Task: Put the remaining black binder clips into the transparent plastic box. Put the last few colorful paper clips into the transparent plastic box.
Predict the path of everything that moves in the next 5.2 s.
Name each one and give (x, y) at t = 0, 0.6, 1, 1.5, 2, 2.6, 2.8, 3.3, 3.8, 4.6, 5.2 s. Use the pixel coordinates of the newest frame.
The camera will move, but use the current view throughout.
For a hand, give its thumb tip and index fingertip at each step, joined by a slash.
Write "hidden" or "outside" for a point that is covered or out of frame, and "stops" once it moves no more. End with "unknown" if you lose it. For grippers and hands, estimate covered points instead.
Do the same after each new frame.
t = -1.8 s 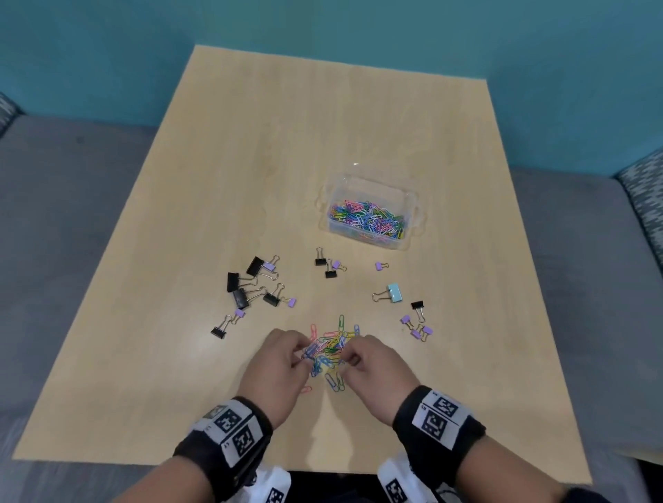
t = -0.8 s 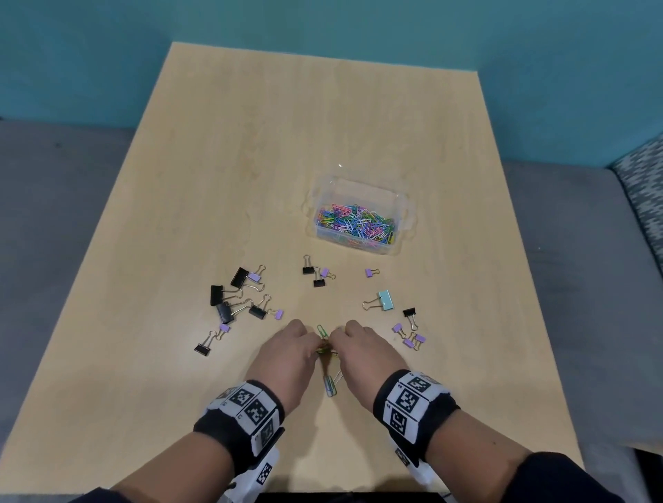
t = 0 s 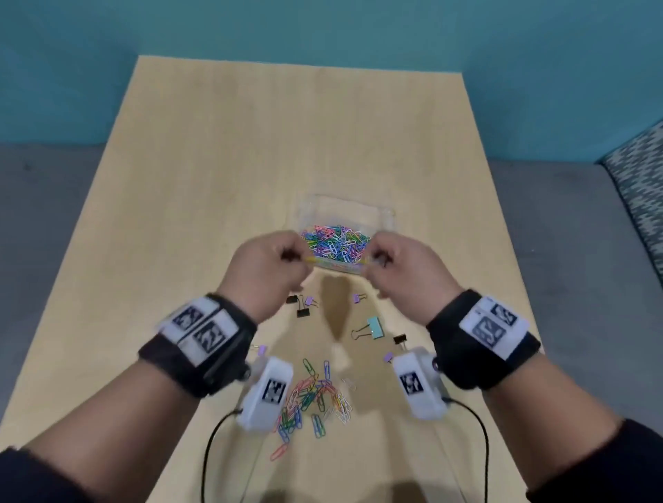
pile of colorful paper clips: (311, 400) (311, 400) (304, 418) (309, 411) (314, 408) (309, 415) (309, 415) (309, 415) (309, 409) (315, 410) (310, 417)
left hand: (306, 268)/(309, 267) (294, 379)/(303, 351) (272, 449)/(282, 428) (298, 423)/(298, 398) (289, 413)/(295, 411) (285, 387)/(290, 381) (291, 287)/(294, 284) (303, 328)/(303, 303) (287, 472)/(303, 463) (285, 435)/(298, 427) (283, 407)/(290, 406)
right hand: (362, 268)/(369, 265) (349, 376)/(337, 348) (354, 439)/(333, 408) (320, 417)/(320, 398) (335, 397)/(333, 397) (354, 387)/(347, 384) (369, 292)/(365, 284) (359, 317)/(354, 290) (346, 460)/(329, 454) (352, 423)/(324, 401) (350, 393)/(344, 396)

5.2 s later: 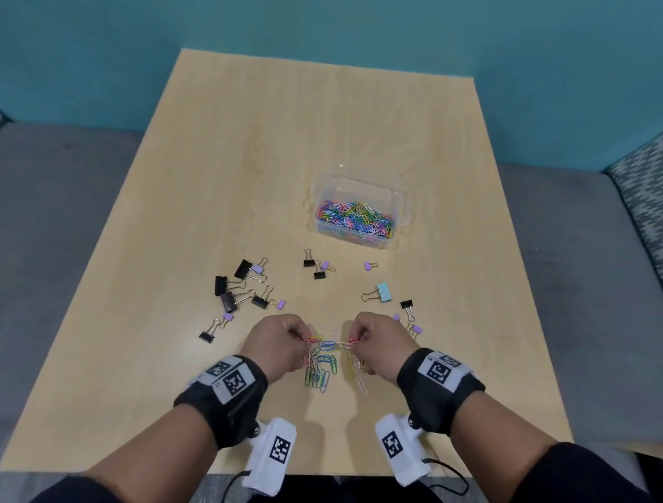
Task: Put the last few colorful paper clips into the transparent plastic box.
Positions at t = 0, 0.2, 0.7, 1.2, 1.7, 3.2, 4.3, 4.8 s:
pile of colorful paper clips: (323, 361) (323, 362) (323, 362) (324, 362) (327, 357) (331, 347) stops
left hand: (299, 351)/(306, 348) (305, 314)/(311, 308) (330, 207)/(337, 188) (298, 364)/(320, 341) (298, 401)/(311, 386) (302, 355)/(315, 352) (342, 203)/(341, 194) (275, 393)/(282, 395)
right hand: (360, 344)/(355, 345) (362, 308)/(365, 305) (379, 202)/(379, 191) (369, 389)/(349, 349) (360, 390)/(344, 385) (362, 347)/(344, 345) (379, 204)/(373, 198) (382, 372)/(365, 335)

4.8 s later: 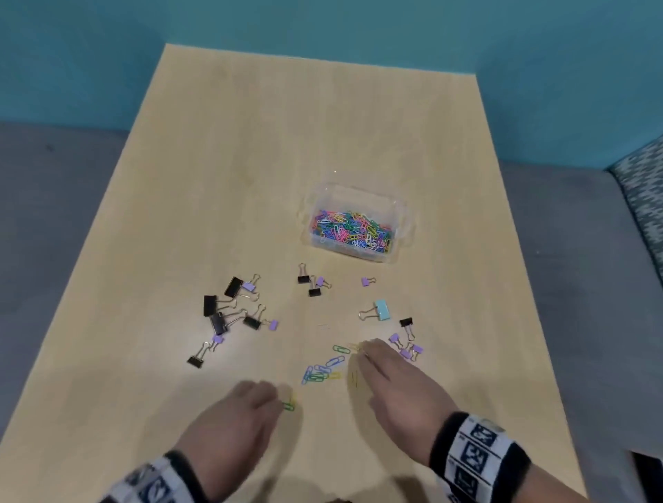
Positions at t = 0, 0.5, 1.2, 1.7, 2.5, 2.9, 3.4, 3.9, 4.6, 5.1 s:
left hand: (267, 425)/(275, 427) (294, 465)/(301, 416) (287, 390)/(299, 362) (306, 377)/(310, 365) (300, 363)/(299, 367) (314, 278)/(308, 278) (309, 272)/(316, 263) (281, 373)/(296, 371) (275, 389)/(293, 385) (266, 424)/(290, 404)
right hand: (380, 399)/(362, 358) (370, 444)/(352, 399) (379, 403)/(351, 371) (333, 376)/(329, 363) (360, 366)/(344, 366) (378, 281)/(376, 278) (386, 262)/(374, 259) (352, 370)/(347, 364) (369, 383)/(357, 386) (371, 387)/(357, 383)

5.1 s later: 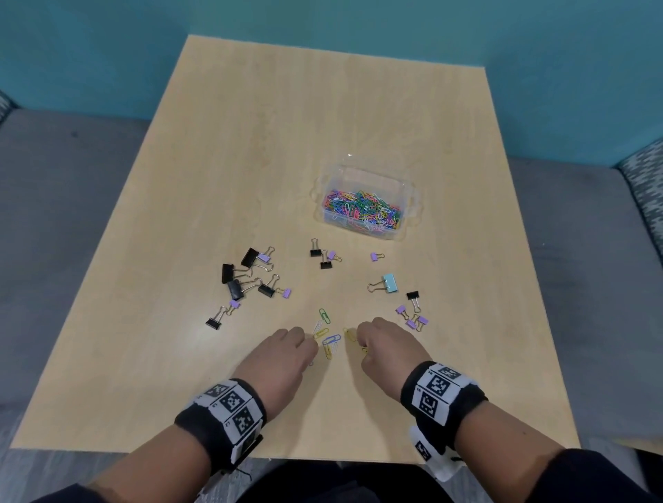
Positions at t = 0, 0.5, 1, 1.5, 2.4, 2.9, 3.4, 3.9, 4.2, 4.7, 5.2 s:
left hand: (279, 382)/(302, 365) (292, 351)/(290, 350) (291, 349)/(298, 347) (304, 361)/(312, 360) (323, 321)/(323, 319) (319, 331)/(322, 329) (313, 339)/(317, 336) (310, 352)/(326, 342) (309, 355)/(329, 344) (279, 340)/(284, 328) (319, 371)/(329, 368)
right hand: (378, 351)/(365, 347) (371, 332)/(366, 330) (355, 330)/(348, 329) (362, 323)/(354, 318) (343, 312)/(341, 314) (375, 319)/(359, 313) (348, 325)/(344, 322) (362, 330)/(351, 326) (383, 337)/(378, 327) (343, 344)/(348, 344) (344, 342)/(343, 343)

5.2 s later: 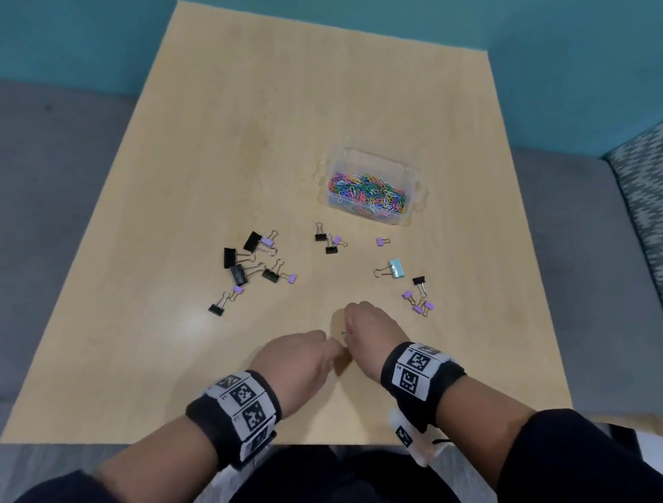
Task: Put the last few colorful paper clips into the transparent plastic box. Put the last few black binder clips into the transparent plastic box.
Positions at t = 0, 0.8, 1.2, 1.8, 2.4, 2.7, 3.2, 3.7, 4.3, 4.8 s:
few mixed-color paper clips: hidden (419, 296) (420, 210) hidden hidden hidden hidden hidden hidden hidden
small black binder clip: (217, 309) (217, 309) (217, 309) (217, 309) (216, 309) (220, 296) hidden hidden hidden hidden
small purple binder clip: (407, 295) (407, 295) (407, 295) (407, 295) (407, 295) (407, 295) (407, 295) (407, 295) (407, 295) (425, 293)
left hand: (329, 357)/(339, 353) (329, 361)/(341, 362) (340, 192)/(345, 188) (257, 199)/(259, 194) (230, 303)/(222, 301) (223, 301)/(219, 295) (255, 289)/(233, 290) (235, 296)/(240, 299) (247, 271)/(243, 264) (250, 276)/(249, 270)
right hand: (351, 327)/(351, 329) (414, 276)/(414, 279) (412, 190)/(407, 191) (436, 249)/(441, 247) (429, 309)/(429, 311) (435, 314)/(431, 308) (406, 305)/(423, 305) (426, 312)/(425, 307) (420, 279)/(419, 287) (407, 296)/(405, 292)

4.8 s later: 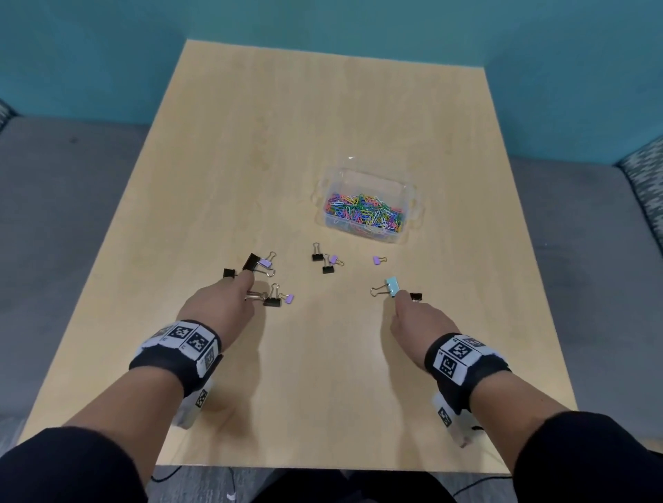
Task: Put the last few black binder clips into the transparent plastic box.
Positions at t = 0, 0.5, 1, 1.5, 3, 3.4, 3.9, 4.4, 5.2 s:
large black binder clip: (249, 297) (189, 276) hidden hidden (378, 179) stops
large black binder clip: (229, 274) (229, 274) (231, 280) (214, 265) (376, 188) stops
medium black binder clip: (271, 302) (271, 302) (271, 302) (271, 302) (271, 302) (266, 298) (259, 294) (254, 295) (246, 297)
small purple binder clip: (289, 299) (289, 299) (289, 299) (289, 299) (289, 299) (289, 299) (289, 299) (278, 293) (258, 284)
small purple binder clip: (377, 260) (377, 260) (377, 260) (377, 260) (377, 260) (377, 260) (387, 264) (398, 267) hidden
light blue binder clip: (393, 286) (393, 286) (393, 286) (393, 286) (395, 280) (400, 278) (406, 277) (413, 275) hidden
small black binder clip: (416, 297) (416, 297) (437, 257) (461, 213) (390, 181) stops
small purple binder clip: (422, 312) (442, 310) (449, 269) (457, 226) hidden hidden hidden hidden hidden
left hand: (247, 297)/(246, 291) (199, 276)/(206, 274) (242, 283)/(226, 277) (221, 271)/(229, 270) (260, 239)/(269, 236) (284, 296)/(275, 294) (263, 284)/(269, 278) (298, 278)/(276, 283) (257, 283)/(269, 277)
right hand: (403, 315)/(402, 311) (439, 301)/(434, 293) (403, 292)/(419, 291) (452, 206)/(450, 205) (396, 284)/(401, 283) (391, 267)/(383, 253) (385, 268)/(382, 264) (404, 263)/(398, 257) (344, 259)/(338, 253)

